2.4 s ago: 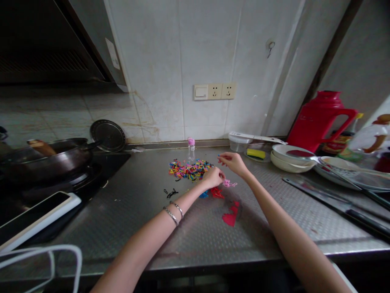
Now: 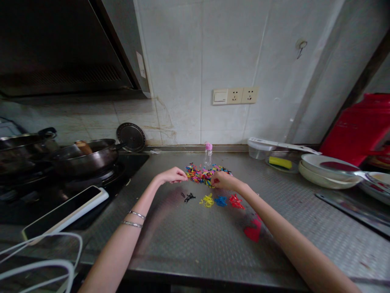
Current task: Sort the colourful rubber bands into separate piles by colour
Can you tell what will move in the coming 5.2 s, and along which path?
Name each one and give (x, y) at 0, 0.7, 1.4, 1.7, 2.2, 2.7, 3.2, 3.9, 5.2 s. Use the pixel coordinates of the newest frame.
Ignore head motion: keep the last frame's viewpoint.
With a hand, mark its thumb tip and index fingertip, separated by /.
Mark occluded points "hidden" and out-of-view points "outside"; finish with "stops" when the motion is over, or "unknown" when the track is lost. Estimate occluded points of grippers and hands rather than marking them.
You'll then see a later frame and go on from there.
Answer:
black rubber band: (213, 181) (193, 189) hidden hidden hidden hidden hidden hidden hidden
red rubber band: hidden hidden (185, 172) (206, 174) (232, 193) hidden hidden hidden hidden
pink rubber band: hidden hidden hidden hidden hidden hidden (227, 176) (245, 186) hidden
left hand: (188, 180)/(188, 182) (188, 178)/(188, 176) (184, 173)/(185, 173) (205, 174)/(206, 175) (230, 194)/(232, 192) (200, 173)/(202, 173) (198, 174)/(201, 174) (208, 180)/(208, 180) (207, 185)/(207, 188)
right hand: (216, 184)/(214, 188) (198, 191)/(192, 188) (222, 167)/(219, 165) (231, 166)/(228, 164) (237, 180)/(232, 179) (234, 180)/(228, 180) (232, 180)/(226, 180) (249, 187)/(245, 184) (217, 186)/(214, 187)

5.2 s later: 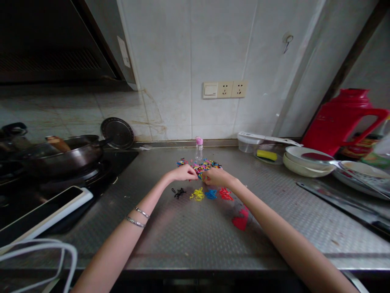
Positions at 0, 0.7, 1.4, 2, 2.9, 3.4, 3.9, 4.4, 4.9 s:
yellow rubber band: (202, 177) (197, 185) hidden hidden hidden hidden hidden hidden hidden
pink rubber band: hidden hidden hidden hidden hidden hidden (191, 169) (236, 181) hidden
left hand: (197, 180)/(197, 182) (186, 173)/(185, 174) (184, 168)/(185, 169) (195, 178)/(195, 180) (187, 176)/(186, 177) (186, 173)/(186, 175) (192, 169)/(192, 171) (235, 180)/(237, 179) (192, 164)/(195, 163)
right hand: (208, 181)/(205, 181) (201, 186)/(197, 186) (209, 173)/(207, 172) (206, 176)/(201, 175) (209, 174)/(204, 174) (216, 168)/(211, 168) (220, 165)/(215, 165) (228, 158)/(224, 156) (222, 169)/(219, 170)

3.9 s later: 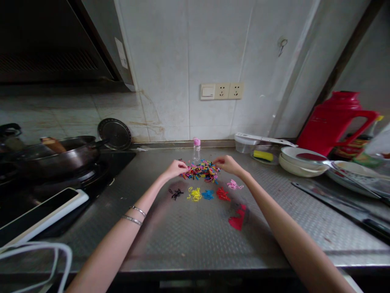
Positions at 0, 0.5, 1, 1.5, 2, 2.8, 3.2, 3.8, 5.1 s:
pink rubber band: (188, 169) (233, 181) hidden hidden hidden hidden hidden hidden hidden
left hand: (190, 170)/(189, 172) (232, 181)/(234, 180) (189, 164)/(192, 163) (184, 171)/(187, 169) (182, 170)/(185, 169) (215, 177)/(215, 178) (216, 175)/(217, 177) (224, 169)/(225, 172) (195, 171)/(196, 170)
right hand: (217, 165)/(212, 165) (225, 159)/(221, 157) (219, 170)/(216, 170) (220, 178)/(215, 177) (223, 173)/(219, 173) (237, 172)/(233, 174) (237, 170)/(233, 172) (233, 169)/(228, 169) (218, 172)/(214, 169)

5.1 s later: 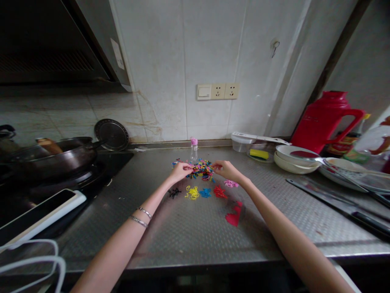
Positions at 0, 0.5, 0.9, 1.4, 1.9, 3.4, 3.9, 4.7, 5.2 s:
black rubber band: hidden hidden (194, 168) (180, 189) hidden hidden hidden hidden hidden
red rubber band: hidden hidden hidden hidden hidden hidden (183, 169) (197, 176) (217, 188)
left hand: (193, 171)/(194, 170) (205, 175)/(201, 178) (197, 169)/(196, 171) (177, 190)/(180, 188) (180, 174)/(181, 176) (172, 168)/(172, 169) (185, 169)/(185, 170) (198, 176)/(198, 176) (216, 188)/(218, 188)
right hand: (215, 170)/(211, 168) (206, 171)/(202, 169) (211, 173)/(205, 171) (215, 179)/(208, 180) (217, 179)/(210, 178) (213, 178)/(209, 179) (205, 176)/(201, 171) (212, 165)/(211, 166) (217, 165)/(215, 166)

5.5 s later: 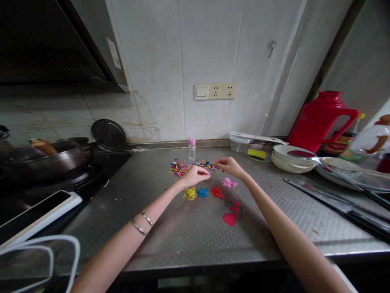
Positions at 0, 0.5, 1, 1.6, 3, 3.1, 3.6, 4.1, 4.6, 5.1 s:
yellow rubber band: (214, 165) (191, 184) hidden hidden hidden hidden hidden hidden hidden hidden
left hand: (211, 178)/(211, 178) (178, 162)/(178, 163) (178, 175)/(176, 176) (182, 168)/(184, 169) (177, 165)/(178, 164) (175, 166)/(176, 166) (173, 174)/(172, 174) (170, 171)/(170, 172) (187, 172)/(188, 173) (203, 184)/(204, 182)
right hand: (215, 164)/(214, 167) (192, 184)/(190, 185) (204, 172)/(202, 173) (213, 168)/(211, 170) (209, 174)/(208, 176) (205, 175)/(205, 177) (199, 181)/(195, 179) (207, 175)/(203, 174) (209, 173)/(206, 173) (210, 177)/(205, 176)

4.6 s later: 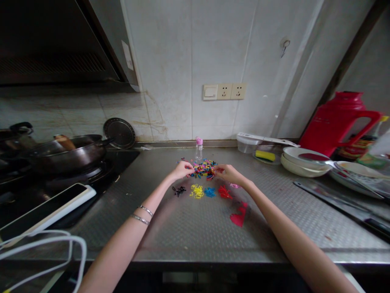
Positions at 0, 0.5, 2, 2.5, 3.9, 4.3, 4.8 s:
red rubber band: hidden hidden hidden hidden (211, 176) (212, 175) (223, 185)
left hand: (194, 171)/(195, 172) (210, 183)/(211, 181) (174, 168)/(175, 167) (174, 171)/(175, 171) (187, 168)/(189, 168) (186, 168)/(187, 168) (187, 173)/(188, 174)
right hand: (216, 173)/(213, 172) (217, 177)/(212, 176) (235, 174)/(230, 173) (232, 173)/(229, 174) (213, 180)/(210, 179) (214, 176)/(212, 177) (227, 185)/(224, 185)

